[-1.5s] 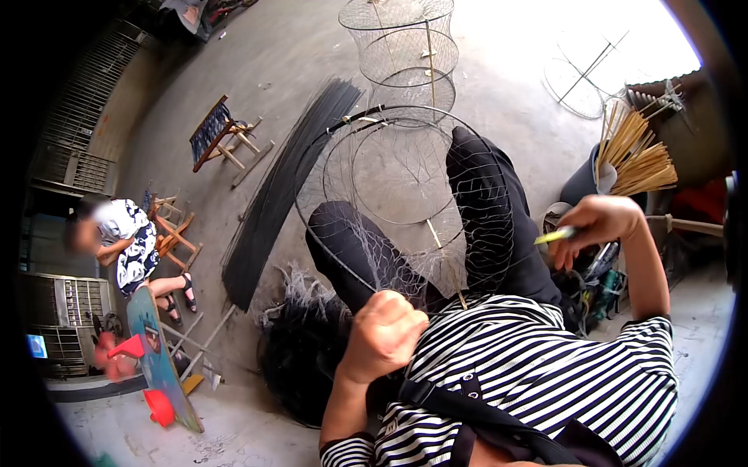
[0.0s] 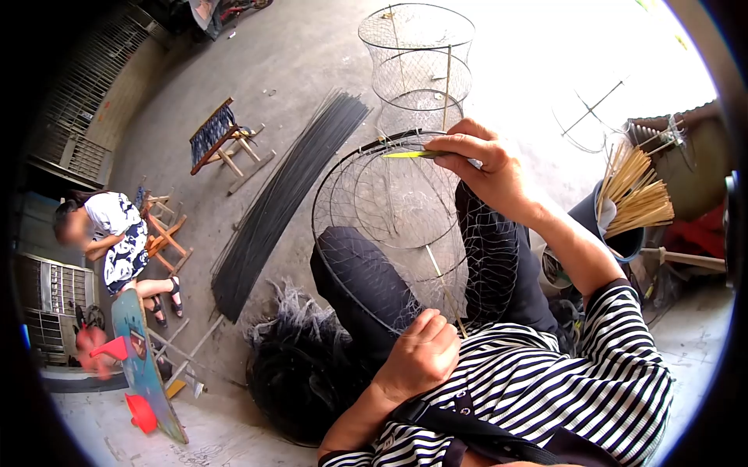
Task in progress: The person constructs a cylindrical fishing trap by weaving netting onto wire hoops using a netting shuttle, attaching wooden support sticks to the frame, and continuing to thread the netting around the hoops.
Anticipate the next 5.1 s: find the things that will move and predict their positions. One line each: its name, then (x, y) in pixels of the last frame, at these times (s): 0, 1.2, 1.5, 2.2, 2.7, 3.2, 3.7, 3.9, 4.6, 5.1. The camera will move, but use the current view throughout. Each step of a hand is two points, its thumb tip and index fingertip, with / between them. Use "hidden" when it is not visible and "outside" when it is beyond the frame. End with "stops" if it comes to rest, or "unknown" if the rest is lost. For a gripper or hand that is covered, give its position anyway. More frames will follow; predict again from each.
yellow netting shuttle: (418, 154) (345, 141) (423, 154) (680, 337) (443, 167) (430, 171) (431, 174) (428, 178) (411, 172) (435, 201)
left hand: (456, 346)/(452, 345) (468, 326)/(463, 327) (411, 320)/(407, 322) (473, 298)/(481, 290) (447, 343)/(451, 338) (450, 341)/(452, 337) unknown
right hand: (436, 160)/(430, 146) (363, 161)/(363, 139) (417, 146)/(410, 122) (620, 330)/(601, 340) (470, 180)/(457, 157) (465, 195)/(442, 165) (464, 198)/(442, 165) (460, 207)/(441, 171) (431, 185)/(424, 169) (429, 170)/(418, 157)

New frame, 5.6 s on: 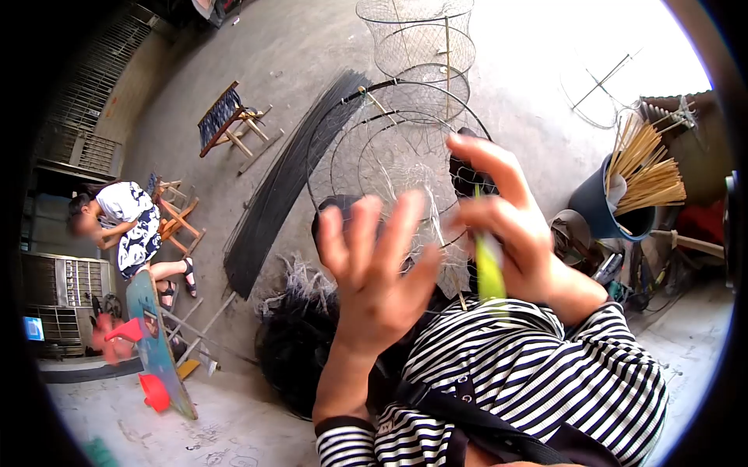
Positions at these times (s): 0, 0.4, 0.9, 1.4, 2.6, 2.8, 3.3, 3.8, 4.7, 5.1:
yellow netting shuttle: (486, 257) (641, 113) (424, 138) (381, 151) (678, 264) (637, 149) (422, 162) (403, 165) (419, 185) (668, 108)
left hand: (435, 254)/(434, 250) (450, 293)/(452, 288) (445, 305)/(445, 303) (453, 304)/(452, 301) (463, 272)/(465, 268) (445, 290)/(448, 284) (430, 299)/(429, 295) (432, 297)/(432, 294) (423, 294)/(417, 292) (453, 280)/(454, 274)
right hand: (451, 234)/(448, 210) (619, 134)/(595, 119) (453, 148)/(427, 131) (402, 162)/(386, 139) (669, 266)/(654, 256) (612, 188)/(607, 169) (465, 181)/(436, 153) (425, 173)/(411, 152) (419, 218)/(397, 195) (660, 133)/(638, 117)

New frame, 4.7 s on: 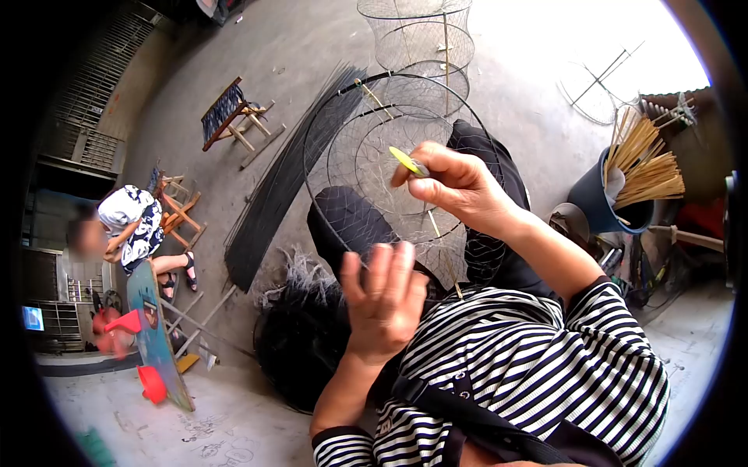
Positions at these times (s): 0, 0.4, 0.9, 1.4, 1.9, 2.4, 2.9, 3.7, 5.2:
yellow netting shuttle: (411, 165) (659, 95) (433, 151) (414, 152) (475, 149) (459, 219) (463, 166) (436, 216) (447, 197)
cylindrical wire-hoop net trap: (400, 175) (405, 164) (399, 163) (398, 159) (394, 155) (400, 145) (407, 165) (399, 189) (404, 189)
left hand: (418, 275)/(411, 274) (448, 265)/(449, 258) (441, 269)/(444, 266) (444, 269)/(449, 263) (430, 253)/(429, 250) (429, 215)/(427, 213) (450, 275)/(454, 270) (444, 297)/(446, 292) (465, 300)/(467, 290)
right hand: (411, 195)/(391, 175) (652, 119)/(629, 104) (472, 165)/(444, 138) (438, 154)/(425, 139) (419, 162)/(419, 135) (457, 186)/(456, 164) (490, 175)/(477, 148) (462, 234)/(450, 205) (471, 199)/(467, 188)

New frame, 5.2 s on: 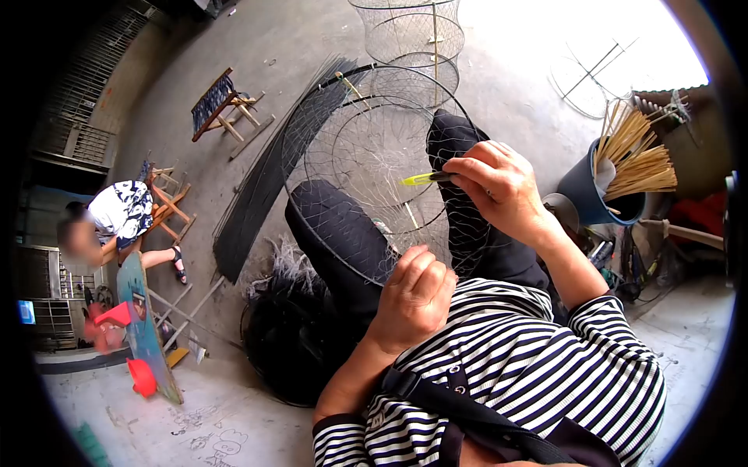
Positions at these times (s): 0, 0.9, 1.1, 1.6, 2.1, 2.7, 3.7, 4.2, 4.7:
yellow netting shuttle: (429, 177) (439, 201) (410, 225) (656, 108) (437, 199) (414, 204) (556, 236) (480, 150) (697, 167)
cylindrical wire-hoop net trap: (386, 169) (379, 168) (380, 160) (386, 164) (388, 166) (386, 168) (383, 169) (390, 167) (400, 174)
left hand: (448, 283)/(450, 273) (419, 268)/(420, 266) (429, 262)/(429, 258) (434, 270)/(438, 265) (441, 284)/(439, 281) (445, 282)/(447, 275) (428, 268)/(426, 261) (422, 263)/(419, 260) (419, 278)/(413, 275)
right hand: (454, 179)/(450, 168) (441, 173)/(431, 157) (422, 230)/(394, 175) (644, 134)/(616, 119) (468, 207)/(448, 180) (439, 213)/(429, 189) (497, 226)/(492, 194) (481, 205)/(463, 196) (652, 192)/(647, 181)

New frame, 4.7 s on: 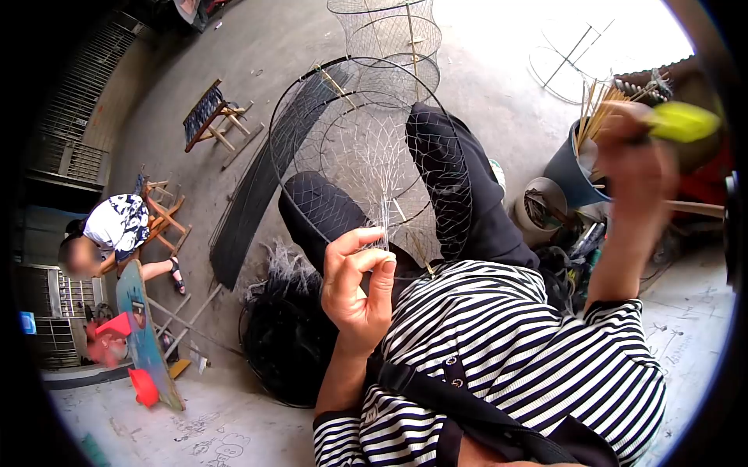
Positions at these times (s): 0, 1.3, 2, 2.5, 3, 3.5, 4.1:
yellow netting shuttle: (666, 123) (404, 212) (413, 191) (420, 213) (707, 192) (426, 210) (510, 230)
cylindrical wire-hoop net trap: (369, 161) (372, 166) (368, 161) (370, 165) (376, 185) stops
left hand: (395, 258)/(388, 255) (396, 270)/(395, 263) (396, 269)/(390, 265) (394, 270)/(391, 265) (402, 275)/(400, 271) stops
right hand: (621, 155)/(615, 144) (432, 219)/(413, 191) (439, 188)/(436, 177) (441, 217)/(440, 201) (678, 179)/(639, 159) (448, 209)/(442, 193) (494, 241)/(482, 220)

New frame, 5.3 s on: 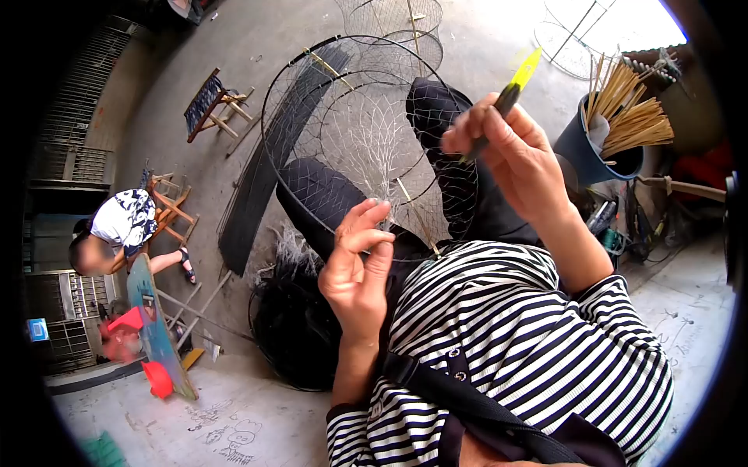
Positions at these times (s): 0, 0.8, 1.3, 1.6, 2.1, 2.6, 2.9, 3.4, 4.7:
yellow netting shuttle: (506, 99) (521, 191) (437, 186) (546, 179) (616, 199) (528, 49) (550, 56) (649, 136) hidden
cylindrical wire-hoop net trap: (367, 145) (364, 144) (359, 139) (356, 135) (362, 110) (365, 109) (369, 111) (368, 90) (408, 124)
left hand: (390, 241)/(391, 237) (384, 247)/(385, 241) (379, 244)/(379, 238) (425, 223)/(391, 189) (418, 234)/(418, 220) (357, 198)/(370, 194) (384, 219)/(392, 206) (421, 137)/(421, 127) (409, 249)/(412, 211)
right hand: (484, 119)/(459, 128) (510, 240)/(483, 239) (450, 193)/(436, 165) (522, 236)/(442, 196) (564, 214)/(548, 209) (494, 59)/(509, 103) (504, 87)/(525, 139) (610, 192)/(613, 247) (464, 211)/(454, 212)

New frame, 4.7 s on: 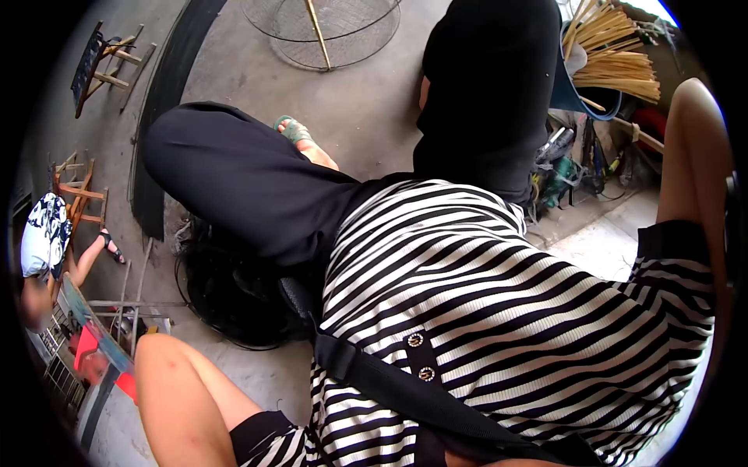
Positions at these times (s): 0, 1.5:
left hand: (362, 372)/(363, 344) (386, 405)/(412, 406)
right hand: (435, 186)/(413, 178) (443, 206)/(422, 182)

